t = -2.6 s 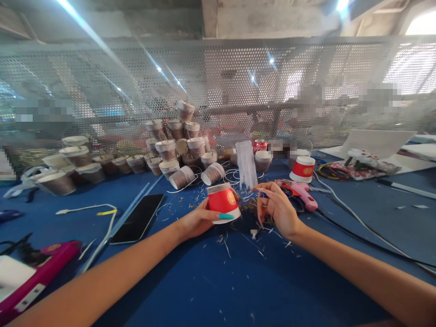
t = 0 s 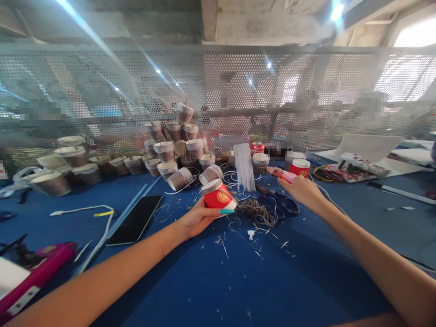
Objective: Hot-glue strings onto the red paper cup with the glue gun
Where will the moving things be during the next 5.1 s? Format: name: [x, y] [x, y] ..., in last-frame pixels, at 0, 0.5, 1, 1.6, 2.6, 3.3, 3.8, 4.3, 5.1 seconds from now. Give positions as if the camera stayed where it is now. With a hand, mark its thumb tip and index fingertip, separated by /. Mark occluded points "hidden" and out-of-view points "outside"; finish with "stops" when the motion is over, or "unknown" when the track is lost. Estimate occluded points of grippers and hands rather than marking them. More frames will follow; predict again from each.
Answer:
pink hot glue gun: [286, 177] [260, 184] [263, 185] [259, 187] stops
left hand: [223, 213]/[226, 193] [222, 210]/[226, 194] [222, 210]/[226, 193] [226, 214]/[229, 197] [226, 216]/[229, 193] [224, 216]/[228, 197] [223, 216]/[229, 199] [222, 218]/[229, 204] [229, 214]/[230, 197]
right hand: [279, 178]/[286, 186] [250, 192]/[262, 193] [253, 198]/[263, 195] [254, 200]/[262, 198] [256, 201]/[264, 197] [256, 201]/[264, 199] [257, 201]/[264, 198] [257, 201]/[263, 198] [256, 203]/[259, 198]

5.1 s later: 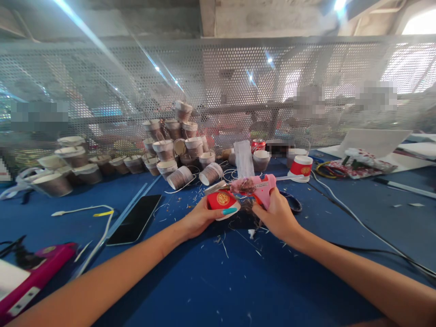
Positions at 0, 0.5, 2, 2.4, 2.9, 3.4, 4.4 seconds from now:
pink hot glue gun: [258, 187] [273, 177] [301, 194] stops
right hand: [257, 203]/[260, 197] [270, 186]/[278, 184] [248, 230]/[237, 211] [256, 203]/[256, 194] [255, 221]/[251, 205] [256, 229]/[246, 209] [251, 227]/[244, 215]

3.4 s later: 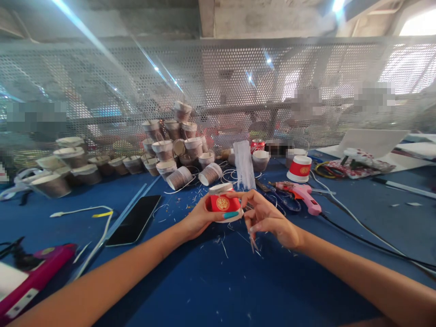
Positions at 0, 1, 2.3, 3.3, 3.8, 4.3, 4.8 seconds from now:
red paper cup with gold emblem: [224, 203] [222, 201] [218, 200] [215, 193] [216, 194] [217, 196] [220, 198]
pink hot glue gun: [300, 194] [300, 194] [300, 194] [295, 189] [291, 188] [278, 186] [259, 183]
left hand: [229, 218]/[231, 191] [229, 217]/[231, 193] [224, 212]/[227, 193] [222, 206]/[219, 188] [222, 207]/[221, 189] [223, 206]/[223, 191] [224, 209]/[224, 192]
right hand: [255, 229]/[245, 209] [250, 227]/[244, 215] [253, 200]/[253, 203] [285, 189]/[306, 183] [284, 189]/[303, 178] unknown

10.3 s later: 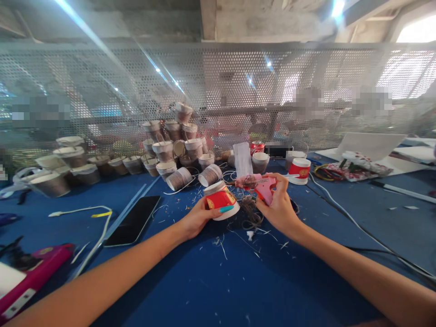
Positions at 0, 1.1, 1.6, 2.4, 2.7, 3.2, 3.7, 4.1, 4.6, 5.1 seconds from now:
pink hot glue gun: [260, 186] [290, 193] [290, 193] [290, 193] [290, 193] [290, 193] [290, 193] [290, 193] [285, 190] hidden
left hand: [225, 212]/[227, 195] [228, 218]/[231, 199] [226, 221]/[231, 201] [230, 222]/[232, 200] [226, 214]/[228, 194] [227, 218]/[230, 197] [223, 213]/[227, 194] [223, 209]/[223, 190] stops
right hand: [260, 197]/[268, 177] [250, 224]/[239, 211] [261, 194]/[257, 190] [248, 226]/[244, 215] [252, 209]/[251, 203] [248, 219]/[247, 209] [260, 199]/[259, 197] [254, 206]/[256, 204] [279, 188]/[296, 183] unknown

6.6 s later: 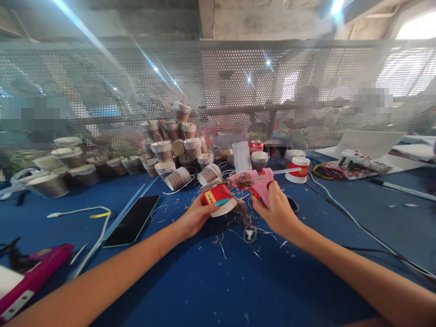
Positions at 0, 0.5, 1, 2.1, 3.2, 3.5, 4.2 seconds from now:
red paper cup with gold emblem: [219, 197] [219, 197] [220, 197] [222, 202] [219, 202] [219, 203] [212, 193]
pink hot glue gun: [258, 182] [259, 181] [259, 181] [288, 192] stops
bundle of brown string: [243, 215] [243, 215] [243, 215] [249, 223] [246, 223] [248, 223] [243, 216]
left hand: [221, 205]/[222, 190] [221, 206]/[222, 192] [221, 206]/[223, 192] [224, 212]/[227, 196] [222, 216]/[228, 196] [222, 217]/[229, 195] [205, 201]/[219, 188]
right hand: [255, 196]/[265, 194] [258, 194]/[267, 193] [258, 193]/[266, 192] [249, 224]/[239, 206] [249, 227]/[242, 209] [254, 211]/[250, 197] [241, 206]/[241, 203]

